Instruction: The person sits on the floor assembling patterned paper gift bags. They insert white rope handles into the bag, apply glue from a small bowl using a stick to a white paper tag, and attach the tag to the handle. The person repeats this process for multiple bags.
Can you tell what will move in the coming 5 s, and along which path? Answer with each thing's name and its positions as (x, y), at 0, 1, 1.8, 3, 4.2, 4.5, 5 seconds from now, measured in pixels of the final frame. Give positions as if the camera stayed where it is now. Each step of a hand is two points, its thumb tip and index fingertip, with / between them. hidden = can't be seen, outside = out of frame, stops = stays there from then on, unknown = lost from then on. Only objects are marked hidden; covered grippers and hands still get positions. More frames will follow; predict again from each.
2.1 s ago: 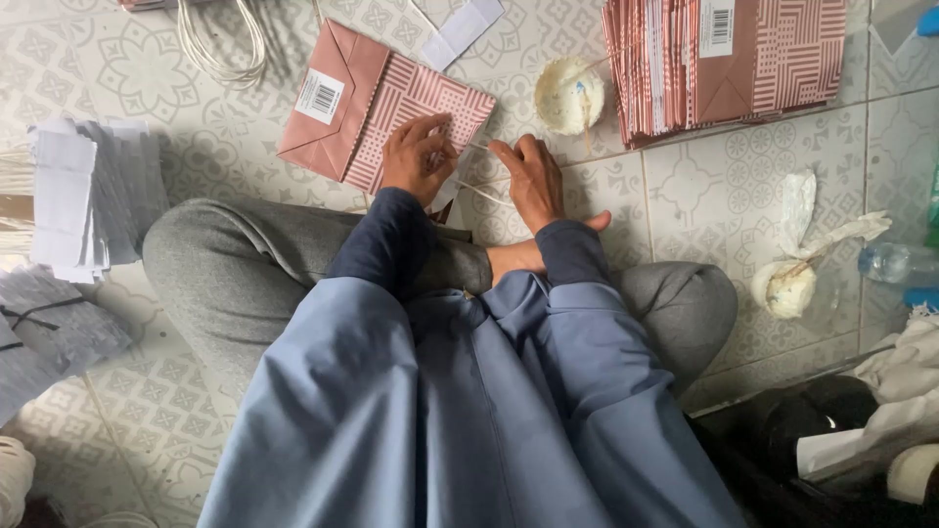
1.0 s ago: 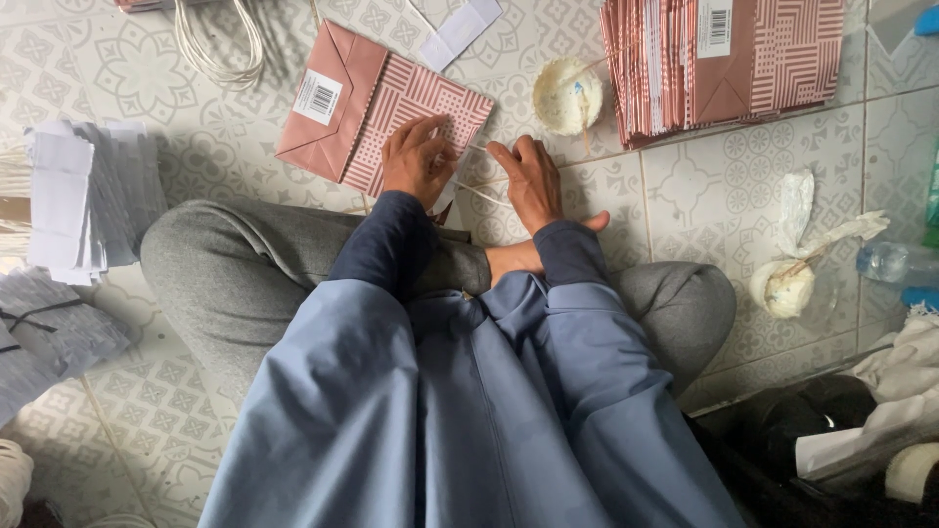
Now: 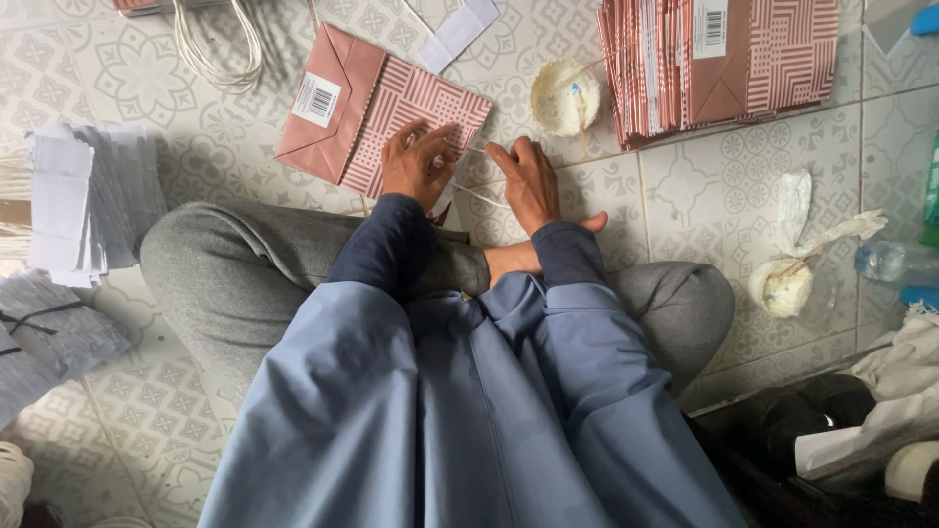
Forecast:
white rope handle with paper tag: (478, 175) (480, 178) (487, 175) hidden (446, 208) stops
white rope handle with paper tag: (442, 19) (442, 19) (442, 19) (442, 19) (442, 19) (428, 14) (610, 52)
left hand: (450, 167)/(446, 164) (452, 173)/(450, 162) (469, 151)/(481, 127) (493, 163)/(486, 115) (381, 165)/(322, 163) (435, 217)/(439, 162) (443, 194)/(454, 165)
right hand: (511, 164)/(488, 152) (510, 167)/(490, 154) (508, 162)/(490, 151) (448, 111)/(457, 84) (418, 138)/(419, 122) outside (606, 74)/(639, 41)

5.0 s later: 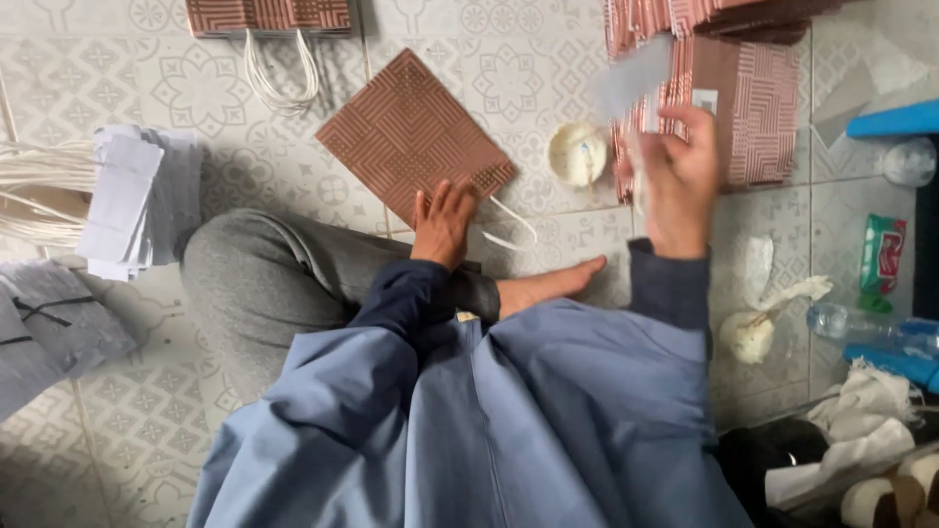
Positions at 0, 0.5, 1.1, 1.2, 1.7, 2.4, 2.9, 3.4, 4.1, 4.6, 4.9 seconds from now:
copper patterned paper gift bag: (414, 144) (407, 131) (412, 125) stops
white rope handle with paper tag: (508, 223) (494, 194) (491, 181) (492, 181) (493, 188) (500, 208) (504, 212) (501, 211) (502, 211) (502, 213) (497, 223)
white rope handle with paper tag: (637, 117) (509, 241) (481, 218) (483, 217) (487, 219) (492, 224) (507, 213) (501, 213) (502, 214) (502, 217) (499, 227)
left hand: (461, 223)/(474, 198) (438, 195)/(452, 176) (442, 195)/(455, 176) (443, 197)/(455, 177) (447, 197)/(458, 180) (453, 218)/(459, 186) (500, 158)/(501, 119) (497, 154)/(502, 116) (522, 139)/(520, 100) (489, 159)/(490, 122) (489, 158)/(489, 121)
right hand: (639, 134)/(664, 112) (532, 243)/(532, 229) (508, 196)/(502, 193) (509, 195)/(501, 193) (509, 199)/(500, 196) (510, 200)/(501, 198) (517, 192)/(504, 186) (508, 196)/(506, 185) (513, 195)/(508, 188) (515, 205)/(504, 183) (510, 156)/(503, 133)

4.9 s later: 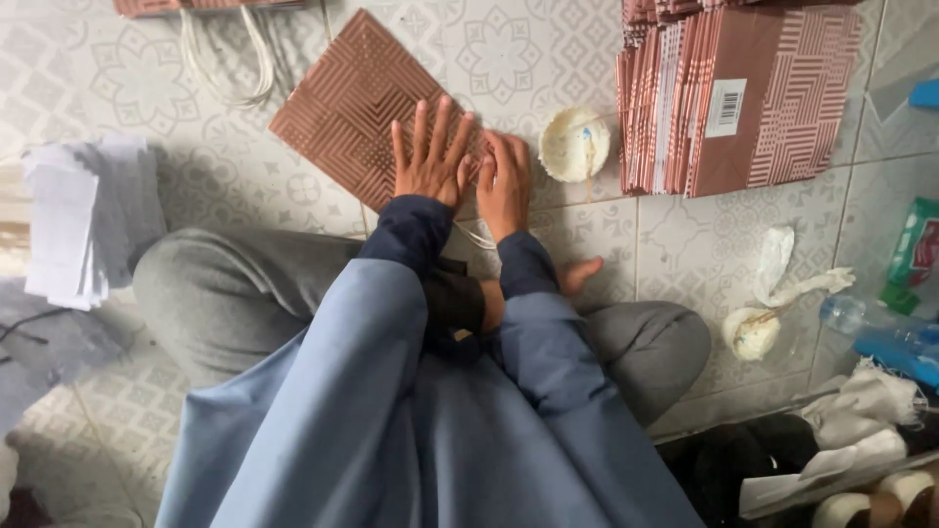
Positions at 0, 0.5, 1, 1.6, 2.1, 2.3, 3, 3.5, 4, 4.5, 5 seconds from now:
copper patterned paper gift bag: (381, 119) (402, 118) outside outside outside stops
copper patterned paper gift bag: (775, 100) (775, 100) (775, 100) (775, 100) (775, 100) (775, 100) (761, 81) (769, 82) (848, 88) (540, 88) (413, 111)
white rope handle with paper tag: (477, 233) (486, 227) (457, 215) (256, 46) (222, 45) (222, 45) (222, 45) (222, 45) (222, 45) hidden hidden
white rope handle with paper tag: (478, 238) (488, 228) (461, 218) (260, 48) (226, 49) (226, 49) (226, 49) (226, 49) (226, 49) hidden hidden
left hand: (471, 155)/(470, 114) (417, 197)/(366, 184) (369, 161)/(334, 128) outside outside (351, 42)/outside (688, 155)/(692, 94) (700, 171)/(711, 105) (745, 176)/(788, 128) (398, 138)/(392, 92) (355, 122)/(326, 79)
right hand: (493, 157)/(485, 131) (496, 139)/(503, 132) (494, 105)/(523, 65) outside (358, 18)/(357, 23) (544, 102)/(543, 54) (792, 127)/(834, 121) (815, 134)/(851, 121) (826, 134)/(867, 125) (606, 166)/(633, 143) (455, 181)/(493, 158)

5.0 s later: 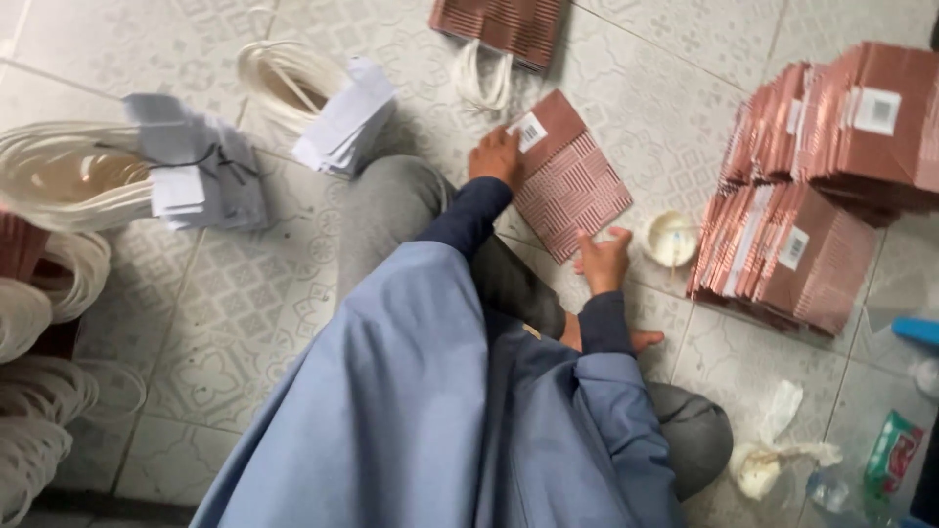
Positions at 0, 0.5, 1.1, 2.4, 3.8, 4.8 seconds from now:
white rope handle with paper tag: hidden (332, 88) (347, 86) (621, 203) (603, 203) (589, 201)
white rope handle with paper tag: hidden hidden (353, 94) (619, 210) (601, 211) (581, 209)
thin wooden glue stick: (675, 255) (675, 255) (675, 255) (708, 257) (711, 248) (619, 236)
left hand: (521, 165)/(518, 131) (368, 152)/(306, 124) (366, 152)/(330, 127) (614, 244)/(623, 196) (590, 242)/(603, 206) (562, 244)/(566, 219)
right hand: (578, 232)/(610, 229) (396, 98)/(409, 63) (397, 94)/(410, 78) (696, 270)/(707, 257) (706, 264)/(708, 254) (621, 242)/(620, 232)

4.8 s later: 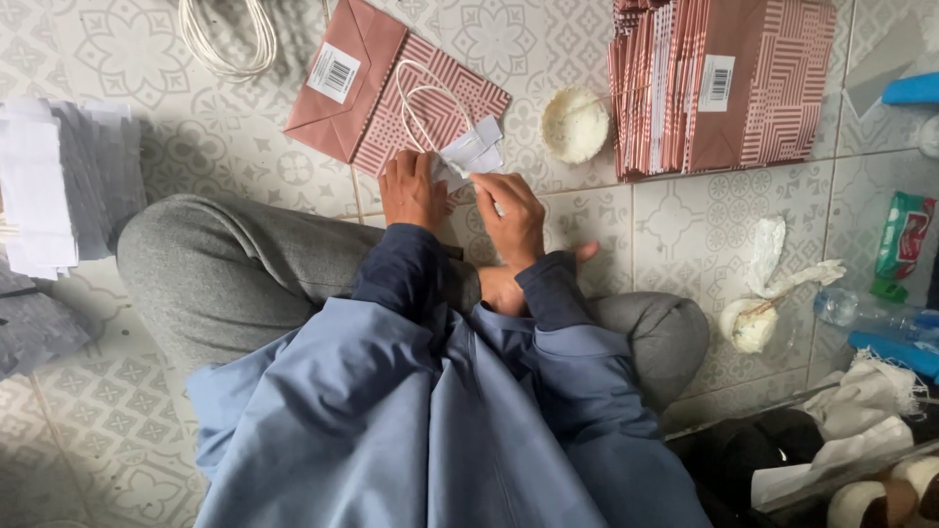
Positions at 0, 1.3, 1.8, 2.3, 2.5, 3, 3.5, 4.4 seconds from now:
white rope handle with paper tag: (449, 125) (448, 122) (450, 122) (449, 124) (449, 125) (450, 124) (449, 125) (455, 70)
thin wooden glue stick: (469, 179) (483, 166) (477, 174) (481, 181) (474, 188) (498, 168) (513, 152) (610, 148)
left hand: (443, 189)/(431, 161) (443, 189)/(432, 160) (441, 188)/(433, 157) (441, 188)/(434, 157) (441, 189)/(434, 158) (441, 189)/(434, 158) (441, 190)/(434, 158) (457, 138)/(452, 103)
right hand: (479, 182)/(469, 173) (498, 178)/(491, 170) (498, 186)/(491, 173) (502, 190)/(495, 182) (491, 193)/(484, 188) (516, 181)/(510, 176) (527, 167)/(520, 162) (619, 168)/(627, 148)

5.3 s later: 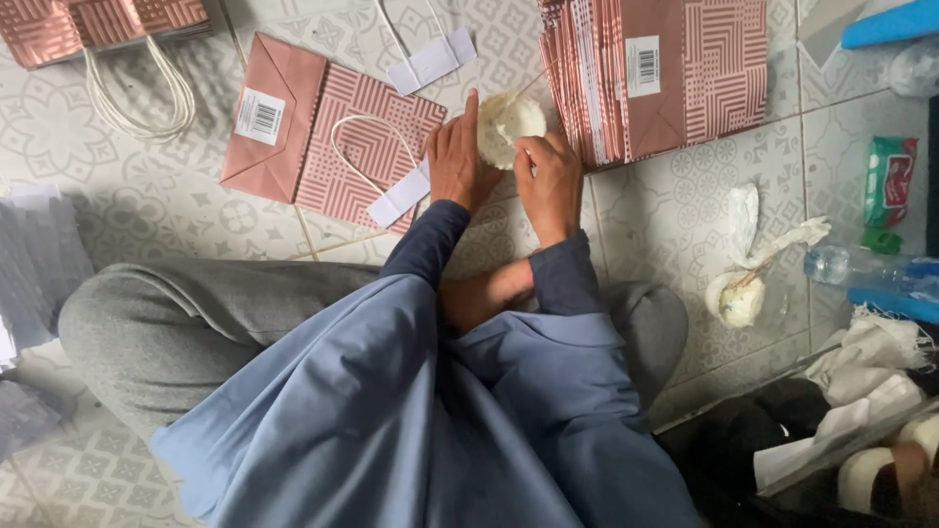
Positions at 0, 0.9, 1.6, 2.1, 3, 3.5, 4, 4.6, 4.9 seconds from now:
white rope handle with paper tag: (381, 170) (385, 168) (386, 168) (390, 165) (392, 152) (394, 149) (393, 151) (393, 153) (404, 150)
thin wooden glue stick: (512, 141) (457, 191) (455, 190) (451, 189) (424, 230) (446, 186) (461, 162) (482, 170) (530, 149)
left hand: (492, 163)/(469, 95) (393, 228)/(370, 203) (389, 221)/(372, 199) (386, 219)/(376, 199) (401, 209)/(384, 195) (406, 210)/(388, 188) stops
right hand: (525, 150)/(516, 147) (476, 207)/(472, 201) (465, 210)/(463, 204) (465, 206)/(462, 201) (429, 235)/(425, 231) (461, 200)/(458, 198) (480, 185)/(475, 187) (480, 184)/(475, 176) (559, 168)/(554, 145)

